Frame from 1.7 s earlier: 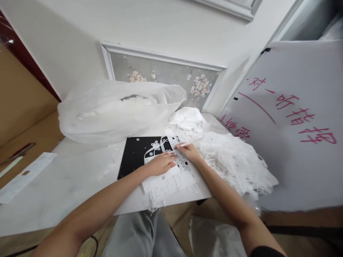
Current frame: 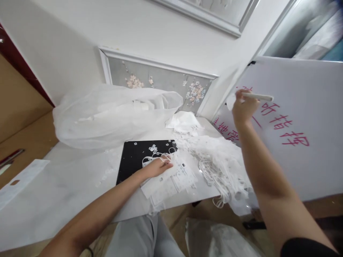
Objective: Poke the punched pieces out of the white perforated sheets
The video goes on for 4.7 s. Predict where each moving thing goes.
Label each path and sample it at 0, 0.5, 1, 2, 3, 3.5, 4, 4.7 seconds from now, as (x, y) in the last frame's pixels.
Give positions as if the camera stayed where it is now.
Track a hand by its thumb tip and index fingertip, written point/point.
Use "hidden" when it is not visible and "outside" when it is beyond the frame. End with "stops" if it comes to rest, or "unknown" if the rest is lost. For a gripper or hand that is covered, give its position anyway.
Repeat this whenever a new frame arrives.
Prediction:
white pen-shaped poking tool: (257, 96) (189, 138) (172, 146) (173, 157) (193, 144) (189, 150) (177, 153) (68, 181)
stack of white perforated sheets: (176, 176) (166, 174) stops
bundle of long white strips: (154, 184) (153, 157) (131, 152) (149, 157) (169, 148) (168, 147) (152, 153) (34, 200)
left hand: (173, 165)/(170, 169) (151, 139)/(152, 141) (136, 133)/(139, 137) (158, 150)/(158, 148) (162, 153)/(161, 152) (167, 157)/(161, 143) (141, 160)/(141, 152) unknown
right hand: (238, 95)/(235, 96) (178, 133)/(176, 132) (164, 140)/(164, 142) (160, 151)/(169, 148) (181, 136)/(188, 138) (174, 140)/(182, 142) (163, 146)/(173, 146) (70, 173)/(73, 170)

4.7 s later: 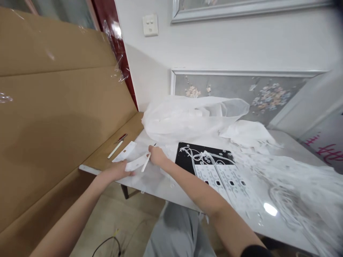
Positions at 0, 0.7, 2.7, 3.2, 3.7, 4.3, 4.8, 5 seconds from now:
white pen-shaped poking tool: (147, 160) hidden hidden hidden (295, 153) (231, 157) (244, 138) (223, 163)
stack of white perforated sheets: (222, 184) (222, 184) (222, 184) (222, 184) (222, 184) (223, 181) (224, 159) (219, 159)
right hand: (148, 155)/(150, 153) (219, 146)/(212, 155) (304, 130)/(284, 133) (293, 139)/(279, 139) (276, 150)/(285, 153) (232, 149)/(234, 150) (240, 135)/(236, 138) (221, 156)/(216, 161)

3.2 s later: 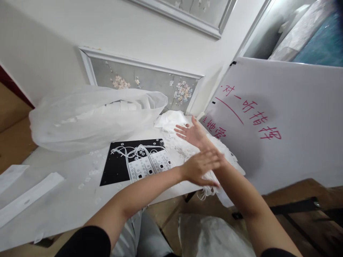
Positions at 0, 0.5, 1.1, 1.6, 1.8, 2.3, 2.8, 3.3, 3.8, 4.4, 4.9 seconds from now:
white pen-shaped poking tool: hidden (191, 131) (160, 144) (164, 127) (149, 153) (148, 157) (148, 164) (149, 178) (149, 173) (153, 155) (154, 156)
stack of white perforated sheets: (151, 166) (151, 166) (152, 169) (148, 150) (145, 151) (143, 149) (143, 150) (144, 150) (142, 150) (140, 147) (142, 147)
left hand: (219, 189)/(230, 165) (183, 195)/(192, 187) (123, 140)/(121, 140) (133, 145)/(136, 131) (132, 159)/(136, 150) (133, 166)/(136, 155) (135, 166)/(136, 150) (136, 166)/(134, 146) (130, 167)/(134, 167) (133, 159)/(135, 161) (133, 160)/(137, 160)
right hand: (187, 123)/(184, 123) (182, 132)/(187, 132) (160, 138)/(162, 138) (160, 125)/(160, 128) (146, 148)/(145, 153) (139, 161)/(139, 162) (137, 165)/(136, 165) (138, 169)/(135, 171) (137, 170)/(134, 170) (141, 157)/(140, 158) (141, 157)/(139, 159)

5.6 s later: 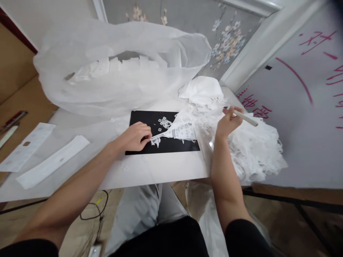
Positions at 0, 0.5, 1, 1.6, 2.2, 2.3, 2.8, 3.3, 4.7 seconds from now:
white pen-shaped poking tool: (243, 117) (224, 121) (179, 128) (174, 133) (165, 154) (164, 154) (218, 112) hidden (185, 133)
stack of white perforated sheets: (181, 128) (172, 128) (173, 123) (171, 124) (171, 124) (171, 125) (178, 133) (176, 133) (178, 128)
small bunch of white punched strips: hidden hidden (130, 137) (138, 152) (142, 151) (143, 152) (146, 150) (148, 146) (157, 150)
left hand: (148, 138)/(148, 141) (155, 135)/(157, 116) (141, 129)/(140, 134) (148, 143)/(154, 140) (149, 143)/(149, 146) (149, 143)/(148, 146) (150, 142)/(150, 144) (155, 143)/(155, 144) (163, 146)/(165, 142)
right hand: (235, 106)/(231, 107) (209, 111)/(204, 110) (164, 129)/(161, 130) (160, 136)/(158, 135) (157, 142)/(155, 143) (158, 143)/(155, 144) (212, 106)/(207, 104) unknown

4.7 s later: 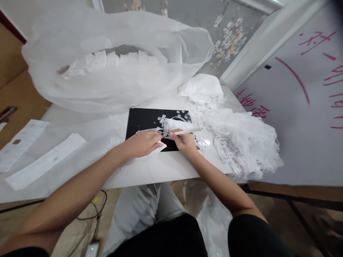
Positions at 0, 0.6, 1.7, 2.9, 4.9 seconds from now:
white pen-shaped poking tool: (185, 131) (182, 139) hidden (183, 140) (277, 56)
stack of white perforated sheets: (178, 126) (178, 128) (183, 108) (175, 123) (176, 134)
left hand: (162, 145)/(164, 141) (164, 146)/(163, 143) (163, 144)/(164, 142) (162, 146)/(161, 144) (164, 148)/(163, 148)

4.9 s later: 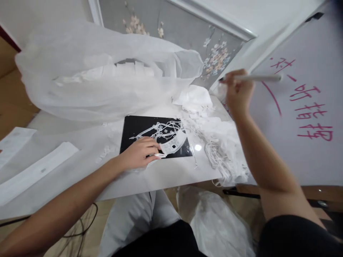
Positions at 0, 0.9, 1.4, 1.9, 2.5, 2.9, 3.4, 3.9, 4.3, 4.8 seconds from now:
white pen-shaped poking tool: (254, 78) (187, 157) (179, 158) (169, 160) (196, 153) (191, 167) (191, 170) (183, 176) (180, 178) (216, 134)
stack of white perforated sheets: (171, 141) (173, 145) (171, 145) (171, 145) (173, 146) (176, 145) (177, 145) (177, 145) (177, 145) (180, 136)
small bunch of white punched strips: (156, 155) (140, 164) (134, 165) (134, 169) (137, 173) (128, 158) stops
left hand: (160, 156)/(159, 155) (147, 165)/(145, 161) (146, 160)/(149, 154) (149, 161)/(154, 156) (156, 165)/(160, 161) (159, 168)/(164, 161) (159, 168)/(164, 163) (160, 169)/(159, 168) (160, 169)/(160, 167) (162, 171)/(163, 166)
right hand: (233, 74)/(226, 76) (170, 152)/(166, 151) (164, 152)/(161, 151) (160, 155)/(157, 152) (180, 149)/(177, 149) (174, 161)/(170, 159) (173, 163)/(170, 159) (171, 166)/(165, 161) (172, 164)/(165, 159) (205, 129)/(199, 127)

